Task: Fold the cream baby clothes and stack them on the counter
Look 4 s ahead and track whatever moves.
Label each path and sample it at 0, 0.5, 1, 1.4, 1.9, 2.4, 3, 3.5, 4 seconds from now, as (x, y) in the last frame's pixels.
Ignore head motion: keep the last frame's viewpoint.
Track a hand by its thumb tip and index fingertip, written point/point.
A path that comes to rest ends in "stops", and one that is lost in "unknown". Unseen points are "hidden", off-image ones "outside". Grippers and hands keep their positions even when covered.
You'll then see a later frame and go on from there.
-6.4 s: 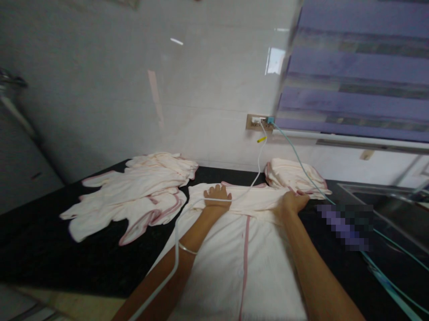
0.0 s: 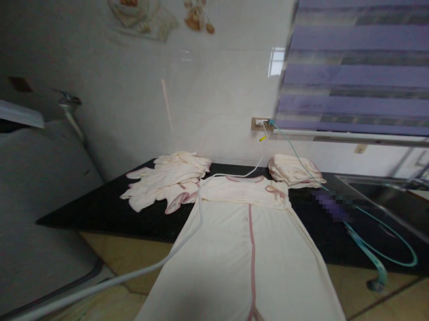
cream baby onesie with pink trim: hidden hidden (251, 237) (248, 218) (245, 206) (243, 211) (246, 210) (243, 209) (242, 211)

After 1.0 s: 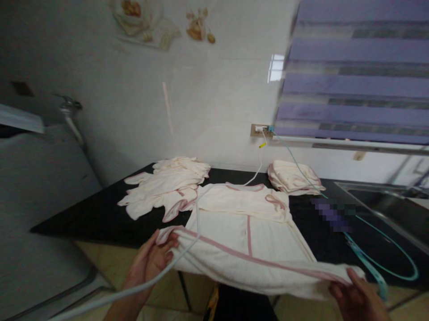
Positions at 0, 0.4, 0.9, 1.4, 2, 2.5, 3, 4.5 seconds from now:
cream baby onesie with pink trim: (249, 248) (247, 227) (244, 213) (242, 218) (245, 217) (242, 216) (241, 217) (244, 213)
left hand: (164, 236)/(173, 229) (187, 193)/(193, 189) (200, 172)/(203, 172) unknown
right hand: (343, 271)/(346, 273) (304, 202)/(305, 205) (281, 181)/(279, 183) (256, 190)/(258, 184) (251, 194)/(254, 190) (252, 194)/(254, 190) (252, 195)/(254, 191) (252, 193)/(255, 187)

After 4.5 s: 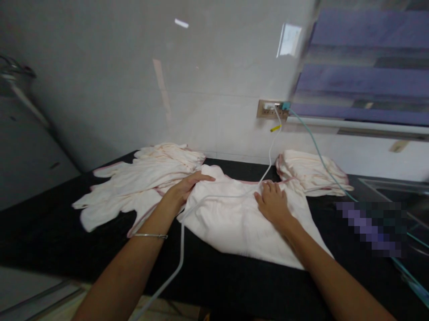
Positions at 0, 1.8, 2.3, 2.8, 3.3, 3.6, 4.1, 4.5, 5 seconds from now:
cream baby onesie with pink trim: (247, 221) (273, 227) (266, 223) (272, 217) (276, 215) (284, 214) (277, 224) (274, 224) (271, 225)
left hand: (214, 181)/(219, 180) (265, 210)/(267, 199) (241, 190)/(238, 192) (285, 264)/(269, 239) (304, 251)/(295, 250) (342, 257)/(318, 249) (280, 216)/(278, 203) (275, 215)/(275, 203) (255, 196)/(263, 195)
right hand: (258, 193)/(262, 185) (266, 193)/(265, 187) (264, 189)/(265, 187) (272, 186)/(271, 183) (283, 181)/(280, 177) (301, 185)/(301, 179) (274, 195)/(278, 189) (277, 192)/(280, 185) (268, 190)/(271, 178)

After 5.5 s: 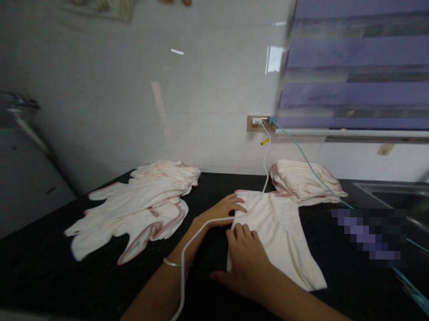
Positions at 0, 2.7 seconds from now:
cream baby onesie with pink trim: (275, 237) (252, 235)
left hand: (238, 221)/(247, 215) (236, 204)/(237, 203)
right hand: (214, 275)/(225, 237) (270, 208)/(266, 203)

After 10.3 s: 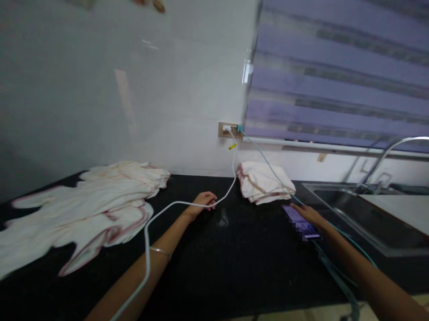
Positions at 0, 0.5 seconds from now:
left hand: (219, 196)/(216, 199) (217, 210)/(218, 213)

